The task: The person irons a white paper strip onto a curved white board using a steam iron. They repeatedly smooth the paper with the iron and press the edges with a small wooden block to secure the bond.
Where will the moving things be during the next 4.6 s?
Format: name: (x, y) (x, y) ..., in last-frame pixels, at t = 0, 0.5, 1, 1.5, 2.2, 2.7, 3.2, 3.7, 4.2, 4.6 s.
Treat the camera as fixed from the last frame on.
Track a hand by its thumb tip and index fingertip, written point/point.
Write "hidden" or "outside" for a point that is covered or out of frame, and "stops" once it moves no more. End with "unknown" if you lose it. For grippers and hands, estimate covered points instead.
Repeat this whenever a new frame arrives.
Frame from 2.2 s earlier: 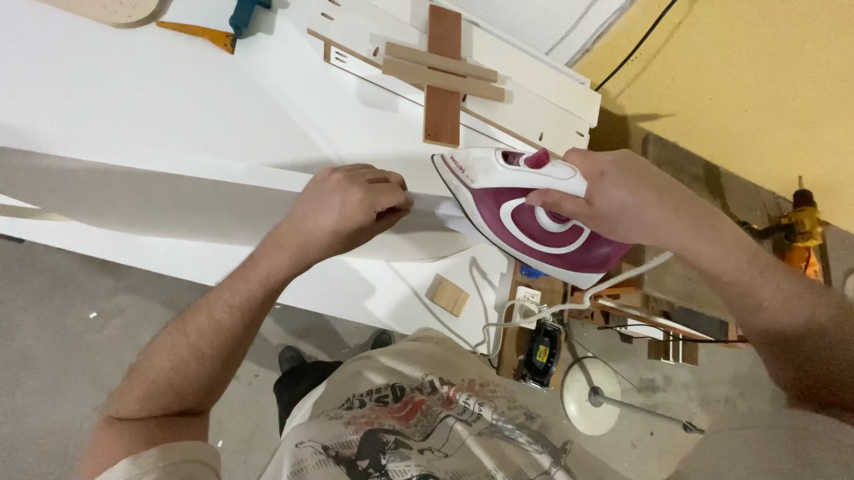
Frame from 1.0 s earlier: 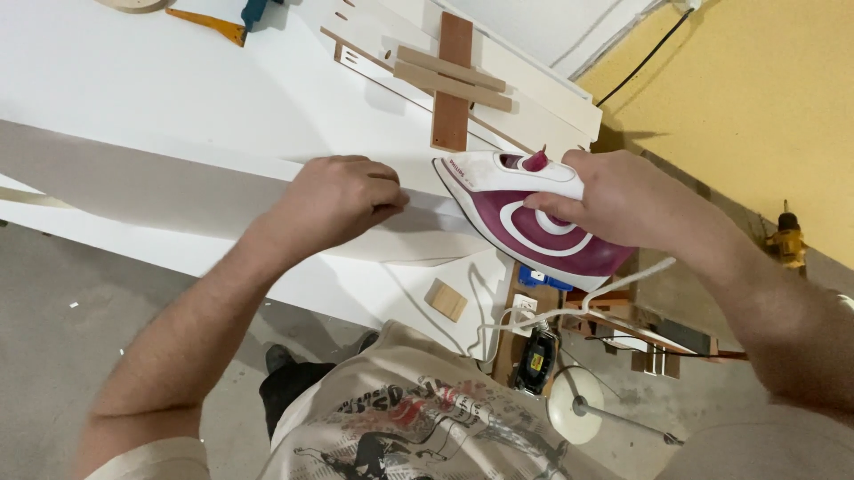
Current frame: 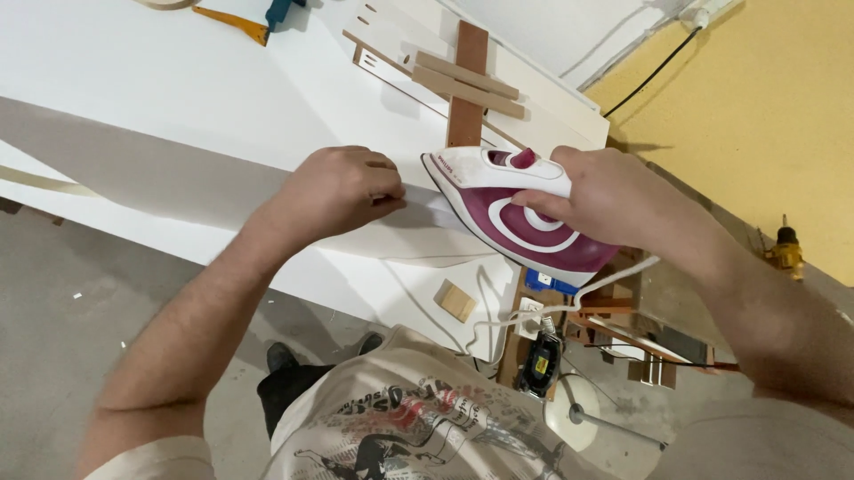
white and magenta steam iron: (523, 215) (528, 214) (561, 223) (563, 231) (554, 224) (515, 217) (489, 209) (511, 216) (570, 231) (576, 235)
white paper sheet: (430, 209) (425, 207) (431, 218) (429, 219) (432, 216) (420, 207) (411, 201) (415, 205) (426, 217) (427, 214)
left hand: (392, 203)/(395, 202) (386, 201)/(391, 201) (393, 202)/(390, 201) (391, 202)/(388, 199) (390, 204)/(388, 204) (379, 208)/(384, 208) (378, 201)/(381, 201) (375, 202)/(379, 205) (380, 203)/(373, 201) (377, 193)/(371, 192)
right hand: (525, 204)/(562, 194) (528, 208)/(568, 196) (578, 219)/(599, 213) (581, 221)/(595, 217) (554, 217)/(590, 213) (513, 212)/(555, 206) (481, 205)/(532, 196) (505, 212)/(551, 203) (578, 225)/(606, 228) (591, 227)/(604, 247)

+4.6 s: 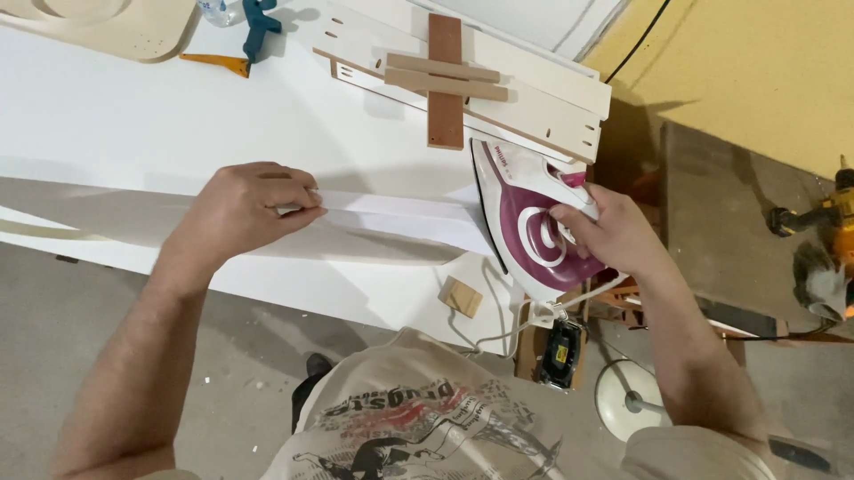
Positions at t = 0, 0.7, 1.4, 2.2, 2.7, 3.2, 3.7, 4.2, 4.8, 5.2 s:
white and magenta steam iron: (536, 220) (495, 208) (405, 213) (341, 205) (344, 213) (345, 217) (468, 222) (534, 213) (561, 221) (534, 218)
white paper sheet: (406, 217) (410, 217) (408, 210) (398, 204) (398, 204) (398, 204) (398, 204) (398, 204) (401, 130) (320, 108)
left hand: (317, 208)/(310, 208) (321, 213)/(314, 213) (317, 215)/(321, 206) (267, 207)/(273, 203) (263, 212)/(268, 208) (264, 211)/(268, 209) (267, 210)/(269, 210) (332, 214)/(328, 152) (412, 130)/(387, 54) (351, 139)/(350, 96)
right hand: (550, 210)/(569, 229) (501, 199)/(542, 192) (427, 202)/(474, 190) (363, 192)/(427, 177) (368, 203)/(432, 184) (360, 198)/(419, 179) (481, 212)/(530, 202) (553, 199)/(567, 220) (586, 229)/(581, 241) (521, 232)/(531, 226)

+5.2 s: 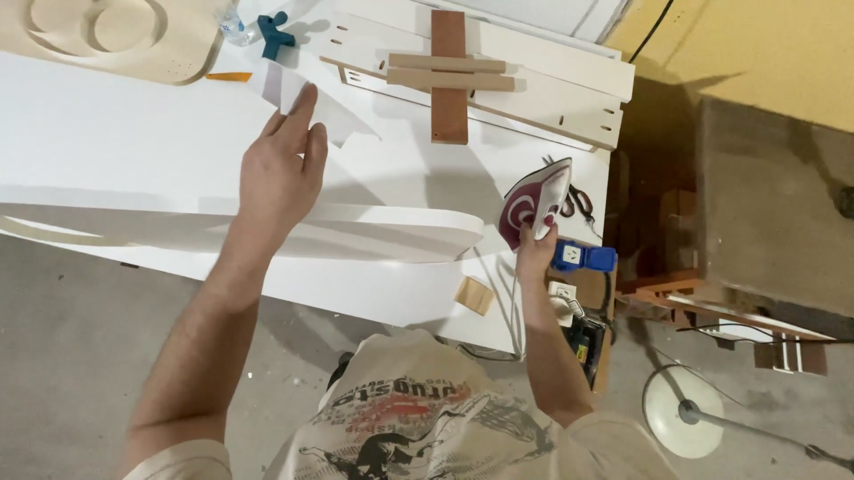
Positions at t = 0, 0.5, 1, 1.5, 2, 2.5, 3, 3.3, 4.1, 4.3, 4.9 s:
white and magenta steam iron: (536, 207) (520, 239) (510, 247) stops
white paper sheet: (318, 109) (316, 135) (283, 130) (289, 132) (322, 129) (326, 123) (301, 137) (290, 138) (326, 128) (316, 128) (275, 139)
small wooden block: (474, 295) (474, 295) (480, 275) (484, 194) (412, 190) (347, 187) (472, 197) (483, 195) (327, 182) (377, 181) (496, 210)
left hand: (315, 132)/(311, 89) (332, 209)/(305, 123) (292, 202)/(264, 119) (299, 205)/(265, 118) (302, 213)/(270, 129) (299, 211)/(266, 128) (294, 204)/(267, 126) (296, 205)/(270, 127) (308, 213)/(278, 132) (302, 211)/(269, 129) (305, 207)/(268, 128)
right hand: (527, 223)/(539, 217) (508, 248)/(516, 248) (465, 295)/(484, 257) (471, 228)/(465, 175) (395, 225)/(399, 176) (324, 222)/(336, 173) (454, 230)/(459, 178) (467, 225)/(468, 175) (309, 216)/(318, 171) (363, 215)/(363, 170) (478, 240)/(483, 183)

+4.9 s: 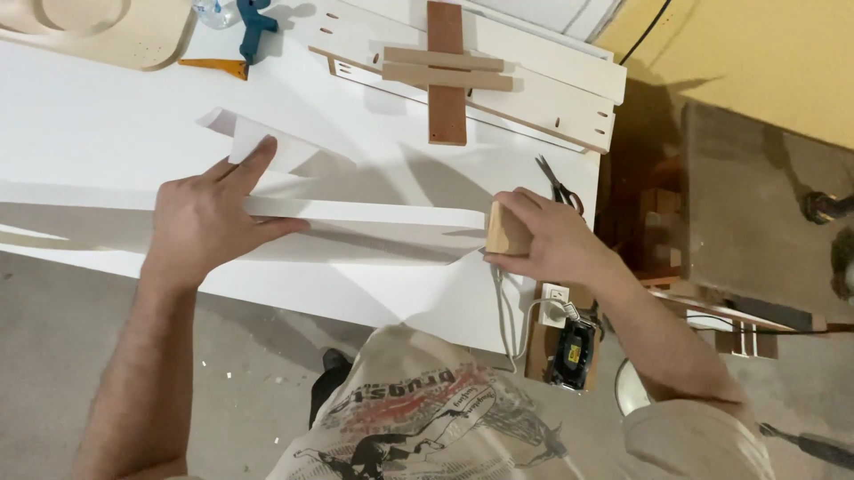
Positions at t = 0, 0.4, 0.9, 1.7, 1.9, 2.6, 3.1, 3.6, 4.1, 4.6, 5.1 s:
white paper sheet: (260, 141) (257, 143) (238, 139) (268, 153) (270, 155) (244, 150) (238, 154) (269, 158) (233, 149) (247, 201) (255, 230)
small wooden block: (504, 229) (458, 216) (363, 212) (506, 234) (499, 231) (377, 202) (426, 311) (434, 292) (434, 308) stops
left hand: (307, 228)/(266, 144) (309, 228)/(270, 142) (304, 232)/(272, 151) (306, 235)/(266, 154) (301, 232)/(261, 157) (309, 234)/(276, 152) (295, 240)/(264, 156) (293, 235)/(274, 157) (106, 202)/(130, 124) (145, 214)/(183, 172) (201, 265)/(199, 259)
right hand: (488, 262)/(493, 203) (435, 251)/(451, 202) (319, 249)/(327, 193) (498, 265)/(497, 214) (497, 260)/(492, 213) (344, 250)/(348, 201) (391, 336)/(413, 304) (409, 300)/(412, 291) (337, 199)/(365, 136) (348, 251)/(327, 196) (363, 232)/(352, 211)

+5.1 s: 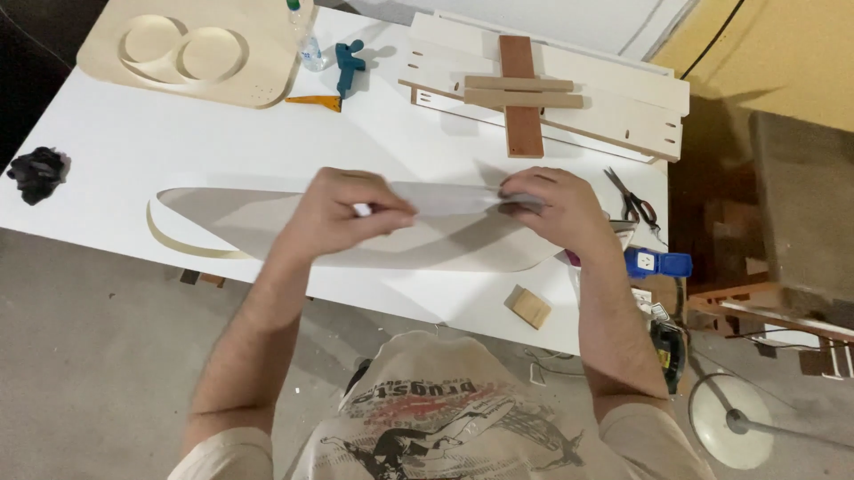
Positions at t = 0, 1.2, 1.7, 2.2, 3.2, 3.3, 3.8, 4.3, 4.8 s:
white and magenta steam iron: (576, 255) (618, 222) (628, 194) (538, 196) (479, 187) (466, 188) (444, 184) (399, 182) (349, 179)
white paper sheet: (440, 200) (485, 201) (475, 200) (463, 197) (385, 197) (374, 196) (355, 201) stops
left hand: (414, 223)/(411, 218) (480, 204)/(479, 205) (458, 204)/(459, 201) (461, 203)/(444, 203) (329, 199)/(331, 194) (319, 199)/(319, 194) (251, 192)/(254, 186) (250, 196)/(254, 189) (251, 200)/(254, 193)
right hand: (505, 212)/(499, 192) (613, 240)/(619, 240) (661, 185)/(683, 149) (520, 167)/(566, 177) (456, 166)/(506, 170) (444, 163)/(493, 168) (423, 156)/(472, 165) (378, 152)/(427, 160) (327, 151)/(374, 156)

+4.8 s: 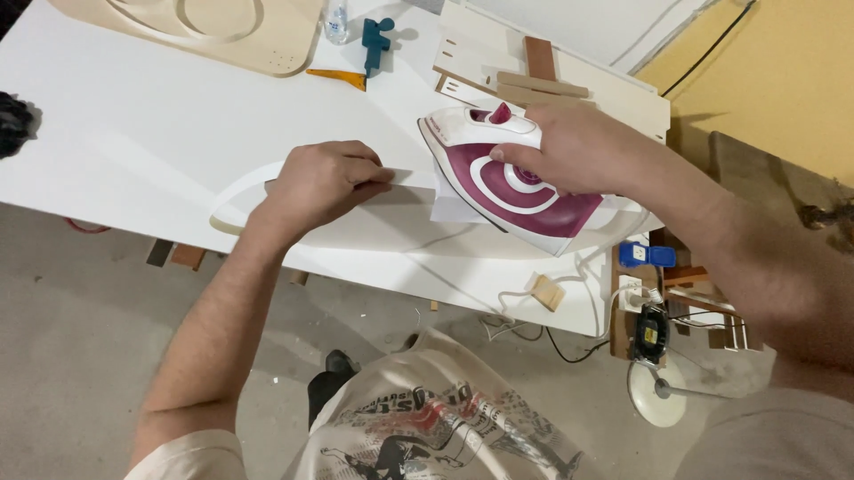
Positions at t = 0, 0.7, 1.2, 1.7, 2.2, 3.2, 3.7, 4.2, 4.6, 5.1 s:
white and magenta steam iron: (510, 176) (575, 191) (599, 195) (524, 186) (575, 191) (517, 185) (471, 172) (409, 167) (364, 155) (308, 145)
white paper sheet: (454, 200) (454, 200) (454, 200) (454, 200) (454, 200) (409, 187) (363, 171) (332, 182) (303, 178) (272, 181)
left hand: (384, 187)/(389, 180) (385, 188)/(388, 183) (386, 187)/(387, 182) (384, 186)/(388, 182) (382, 184)/(382, 184) (381, 194)/(381, 215) (280, 171)/(278, 150) (287, 188)/(283, 182) (276, 196)/(270, 179) (273, 190)/(275, 178)
right hand: (503, 149)/(533, 157) (566, 179)/(603, 172) (589, 175)/(614, 160) (514, 170)/(551, 161) (569, 178)/(601, 168) (506, 161)/(543, 154) (462, 150)/(504, 153) (398, 149)/(447, 148) (353, 135)/(404, 135) (292, 120)/(350, 122)

